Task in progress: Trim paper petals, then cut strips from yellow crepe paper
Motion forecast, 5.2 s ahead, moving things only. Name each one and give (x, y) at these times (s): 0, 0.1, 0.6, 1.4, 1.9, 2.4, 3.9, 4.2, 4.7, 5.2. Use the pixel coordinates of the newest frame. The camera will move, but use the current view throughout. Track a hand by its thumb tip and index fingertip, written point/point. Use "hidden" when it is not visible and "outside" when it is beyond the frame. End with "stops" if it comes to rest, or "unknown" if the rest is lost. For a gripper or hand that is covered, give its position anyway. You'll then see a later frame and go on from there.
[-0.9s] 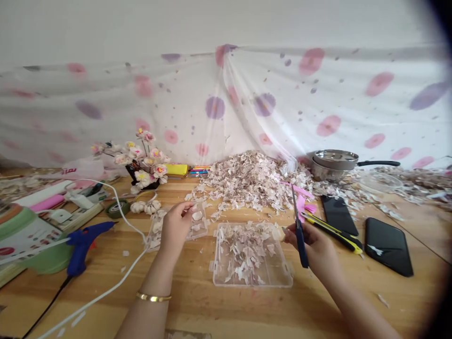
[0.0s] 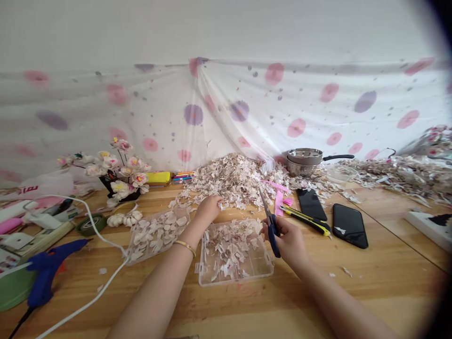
dark blue-handled scissors: (270, 222) (270, 221) (268, 224) (271, 222) (275, 226) (269, 228) (264, 246) stops
small white petal: hidden hidden hidden (236, 207) (257, 230) (255, 228) (248, 212) stops
right hand: (261, 226)/(262, 229) (263, 225)/(263, 227) (265, 228)/(265, 232) (260, 225)/(262, 227) (260, 226)/(263, 230) (258, 235)/(260, 234) (261, 252)/(251, 257) (262, 255)/(251, 255) (261, 255)/(251, 255) (259, 249)/(253, 255)

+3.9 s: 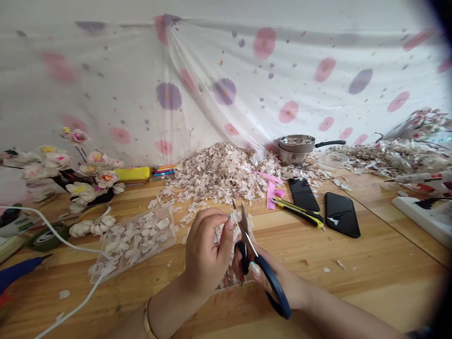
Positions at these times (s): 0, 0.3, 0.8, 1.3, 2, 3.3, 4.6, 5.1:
dark blue-handled scissors: (256, 256) (256, 256) (256, 255) (255, 254) (254, 254) (253, 251) (259, 238) (258, 242)
small white petal: (235, 218) (236, 217) (235, 216) (234, 215) (231, 212) (228, 211) (235, 237) (238, 236)
left hand: (226, 223)/(230, 223) (227, 222)/(231, 222) (227, 222)/(231, 221) (225, 221)/(231, 221) (225, 216)/(228, 215) (224, 216)/(226, 214) (230, 243)/(233, 250) (237, 239)/(238, 242)
right hand: (252, 268)/(241, 268) (253, 271)/(240, 265) (252, 272)/(241, 265) (249, 264)/(243, 265) (251, 264)/(247, 265) (245, 265)/(249, 265) (247, 246)/(252, 251) (243, 253)/(250, 253)

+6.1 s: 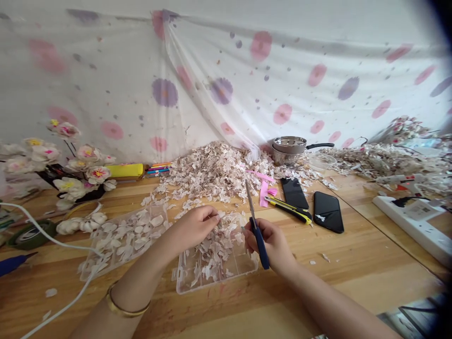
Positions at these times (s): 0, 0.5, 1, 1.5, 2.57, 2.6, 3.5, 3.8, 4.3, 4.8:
dark blue-handled scissors: (256, 227) (248, 242) (249, 242) (250, 242) (247, 240) (247, 240) (245, 241) (245, 242) (248, 247) (253, 236)
small white petal: (222, 215) (226, 209) (230, 210) (230, 208) (228, 210) (228, 210) (219, 212) (219, 213) (233, 255) (234, 240)
left hand: (221, 216)/(218, 225) (226, 210)/(228, 217) (231, 216)/(233, 219) (230, 215)/(231, 219) (226, 215)/(227, 224) (226, 215)/(226, 224) (215, 217)/(215, 226) (213, 216)/(212, 227) (230, 267)/(227, 276) (233, 244)/(233, 249)
right hand: (241, 230)/(247, 234) (241, 249)/(237, 247) (241, 251)/(237, 249) (246, 256)/(236, 247) (244, 251)/(240, 249) (244, 251)/(240, 249) (240, 255)/(246, 256) (239, 256)/(247, 256) (241, 263)/(242, 260) (241, 247)/(244, 245)

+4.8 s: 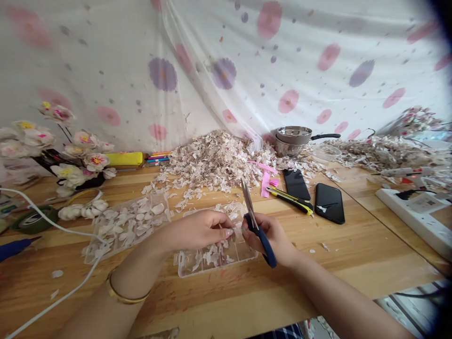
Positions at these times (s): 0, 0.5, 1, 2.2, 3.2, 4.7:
dark blue-handled scissors: (255, 225) (261, 219) (251, 230) (249, 233) (250, 230) (252, 225)
small white petal: (236, 228) (243, 225) (230, 197) (231, 201) stops
left hand: (235, 232)/(234, 237) (242, 227)/(243, 228) (224, 203)/(226, 203) (224, 203)/(226, 212) (224, 204)/(231, 203) (227, 201)/(232, 205)
right hand: (242, 235)/(246, 233) (244, 228)/(248, 225) (244, 239)/(239, 235) (241, 243)/(236, 239) (243, 238)/(240, 239) (243, 237)/(246, 235)

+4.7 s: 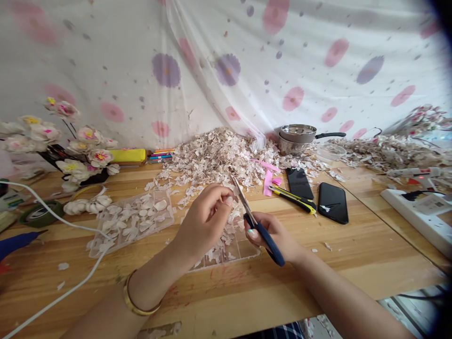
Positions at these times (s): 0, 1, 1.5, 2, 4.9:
dark blue-handled scissors: (255, 223) (253, 225) (252, 225) (252, 226) (280, 230)
clear plastic compartment tray of scraps: (221, 236) (221, 236) (221, 236) (221, 236) (218, 205)
left hand: (231, 199)/(236, 203) (229, 197)/(231, 210) (228, 196)/(230, 209) (229, 197)/(230, 210) (201, 219)/(194, 202)
right hand: (246, 234)/(248, 232) (244, 238)/(251, 238) (244, 239)/(251, 239) (244, 239)/(252, 240) (284, 237)/(280, 233)

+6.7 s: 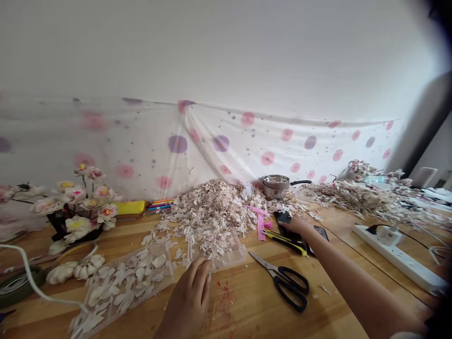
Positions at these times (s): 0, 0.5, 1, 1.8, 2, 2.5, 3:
left hand: (204, 276)/(211, 263) (206, 282)/(215, 268) (204, 279)/(212, 266) (209, 284)/(218, 270) (207, 282)/(216, 268) stops
right hand: (279, 222)/(292, 218) (271, 224)/(284, 223) (277, 225)/(285, 227) (301, 217)/(299, 220) (299, 218)/(299, 222) stops

